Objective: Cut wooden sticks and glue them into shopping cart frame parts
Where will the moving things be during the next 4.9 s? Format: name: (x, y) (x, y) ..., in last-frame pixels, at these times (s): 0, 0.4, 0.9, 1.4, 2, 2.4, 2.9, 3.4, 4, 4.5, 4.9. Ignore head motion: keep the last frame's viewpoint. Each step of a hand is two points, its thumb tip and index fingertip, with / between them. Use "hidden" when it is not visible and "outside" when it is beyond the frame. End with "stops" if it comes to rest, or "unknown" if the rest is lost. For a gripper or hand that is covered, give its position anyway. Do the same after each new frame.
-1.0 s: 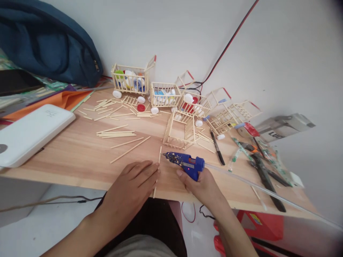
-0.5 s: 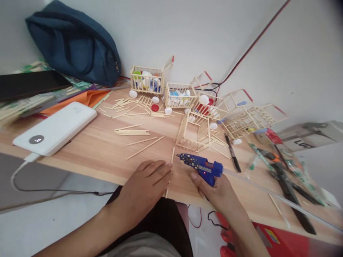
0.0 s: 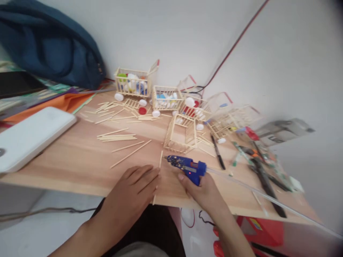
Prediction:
blue hot glue gun: (188, 166) (190, 167) (199, 174) (197, 175) (199, 177) (198, 177) (204, 179) (206, 178) (205, 179) (207, 180) (204, 180)
long wooden stick: (159, 176) (160, 177) (159, 176) (158, 175) (158, 177) (158, 177) (158, 177) (158, 177) (158, 177) (159, 174) (158, 165)
long wooden stick: (131, 153) (131, 153) (131, 153) (131, 153) (131, 153) (133, 153) (136, 155) (136, 155) (145, 154) stops
left hand: (154, 187)/(162, 180) (166, 205)/(166, 180) (158, 204)/(163, 181) (158, 206)/(162, 180) (126, 155)/(131, 150) (130, 155)/(130, 154) (129, 155)/(129, 158) (128, 156)/(132, 157) (143, 166)/(142, 166) (154, 200)/(163, 181) (153, 186)/(159, 173)
right hand: (180, 173)/(180, 179) (182, 172)/(183, 181) (193, 187)/(191, 192) (193, 188)/(184, 191) (194, 191)/(186, 190) (193, 191)/(185, 189) (195, 195)/(189, 187) (199, 192)/(191, 188) (201, 194)/(191, 192) (201, 195)/(191, 193) (198, 195)/(189, 192)

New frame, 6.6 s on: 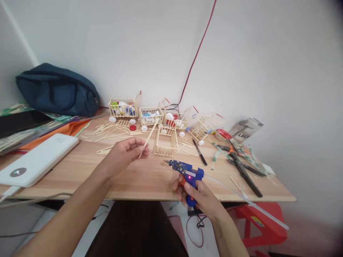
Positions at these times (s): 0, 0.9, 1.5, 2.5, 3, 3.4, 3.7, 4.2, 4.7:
blue hot glue gun: (188, 172) (203, 171) (204, 171) (201, 173) (200, 172) (200, 174) (202, 174) (207, 172) (207, 163)
long wooden stick: (148, 139) (218, 105) hidden hidden hidden hidden (223, 100) (162, 134) (129, 169)
left hand: (147, 147)/(146, 145) (220, 109)/(220, 112) (213, 121)/(213, 121) (208, 126)/(208, 122) (208, 126)/(208, 122) (212, 127)/(210, 123) (224, 102)/(222, 104) (174, 127)/(168, 133) (134, 157)/(136, 165)
right hand: (184, 183)/(181, 183) (203, 183)/(196, 182) (207, 182)/(197, 182) (202, 185)/(194, 183) (201, 186)/(193, 183) (201, 186)/(193, 184) (201, 185)/(194, 185) (201, 179)/(201, 177) (208, 173)/(209, 167)

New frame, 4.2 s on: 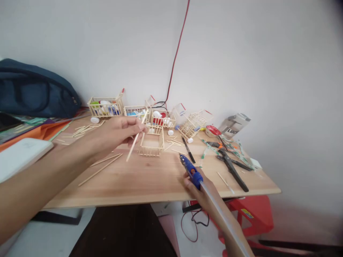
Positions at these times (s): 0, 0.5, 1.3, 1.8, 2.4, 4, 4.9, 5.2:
blue hot glue gun: (192, 171) (195, 161) (206, 168) (202, 156) (203, 156) hidden hidden (200, 155)
long wooden stick: (137, 136) (101, 175) (100, 179) (74, 164) (102, 170) (98, 173) stops
short wooden stick: (106, 159) (106, 159) (106, 159) (106, 159) (106, 159) (106, 159) (178, 148) (194, 135)
left hand: (149, 127)/(145, 134) (108, 162)/(112, 170) (109, 167)/(112, 173) (86, 155)/(89, 158) (103, 170)/(103, 174) (90, 166)/(94, 168) (148, 165)/(151, 166) (142, 167)/(146, 172)
right hand: (185, 179)/(186, 177) (194, 172)/(195, 166) (211, 175)/(208, 167) (204, 163)/(204, 156) (204, 162)/(204, 155) unknown

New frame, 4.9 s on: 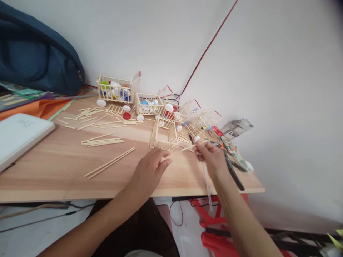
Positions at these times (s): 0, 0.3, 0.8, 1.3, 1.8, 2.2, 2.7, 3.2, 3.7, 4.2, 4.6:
long wooden stick: (112, 163) (112, 163) (112, 163) (112, 163) (112, 163) (112, 163) (112, 163) (122, 158) (116, 163) (126, 165) (134, 172)
long wooden stick: (109, 163) (109, 163) (109, 163) (109, 163) (109, 163) (109, 163) (109, 163) (116, 156) (112, 163) (122, 167) (132, 174)
short wooden stick: (193, 146) (204, 133) hidden hidden hidden hidden hidden (214, 150) (134, 171) (135, 161) (142, 164)
left hand: (168, 161)/(170, 162) (161, 162)/(163, 167) (161, 163)/(164, 170) (162, 165)/(164, 171) (162, 165)/(164, 172) (162, 165)/(164, 172) (161, 166)/(163, 173) (128, 162)/(131, 160) (96, 168)/(107, 168) (128, 167)/(129, 170) (139, 173)/(138, 177)
right hand: (196, 143)/(195, 149) (208, 129)/(207, 134) (205, 127)/(204, 133) (205, 126)/(205, 133) (206, 127)/(206, 134) (205, 127)/(206, 133) (206, 127)/(206, 133) (217, 142)/(219, 151) (134, 158)/(139, 170) (138, 151)/(136, 155) (144, 151)/(141, 154)

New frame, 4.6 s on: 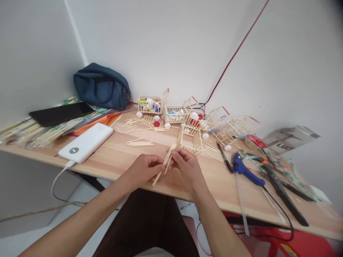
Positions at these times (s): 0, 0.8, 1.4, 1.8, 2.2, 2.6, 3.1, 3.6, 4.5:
long wooden stick: (162, 168) (164, 175) (165, 172) (168, 163) (169, 156) (153, 150) (149, 148) (159, 155) (179, 187)
long wooden stick: (162, 166) (164, 173) (164, 170) (167, 161) (168, 155) (152, 148) (148, 147) (158, 153) (178, 186)
short wooden stick: (169, 161) (169, 166) (170, 163) (171, 155) (175, 152) (163, 155) (159, 152) stops
left hand: (167, 168)/(165, 172) (169, 170)/(167, 177) (169, 169)/(168, 180) (167, 172)/(168, 179) (165, 169)/(164, 176) (149, 161)/(150, 168) (143, 161)/(144, 169) (152, 167)/(151, 175) (180, 191)/(175, 200)
right hand: (171, 151)/(169, 154) (167, 154)/(168, 159) (168, 153)/(169, 159) (171, 147)/(172, 152) (172, 144)/(174, 150) (165, 145)/(164, 150) (163, 138)/(160, 130) (175, 141)/(170, 137) (180, 189)/(180, 195)

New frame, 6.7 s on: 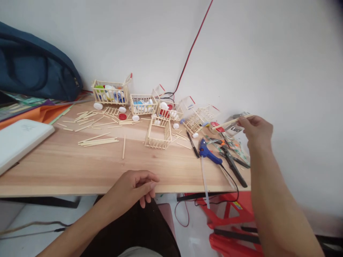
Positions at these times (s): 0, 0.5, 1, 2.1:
long wooden stick: (232, 124) (206, 124) stops
long wooden stick: (231, 121) (205, 122) stops
right hand: (240, 117)/(238, 121) (210, 119)/(211, 123) stops

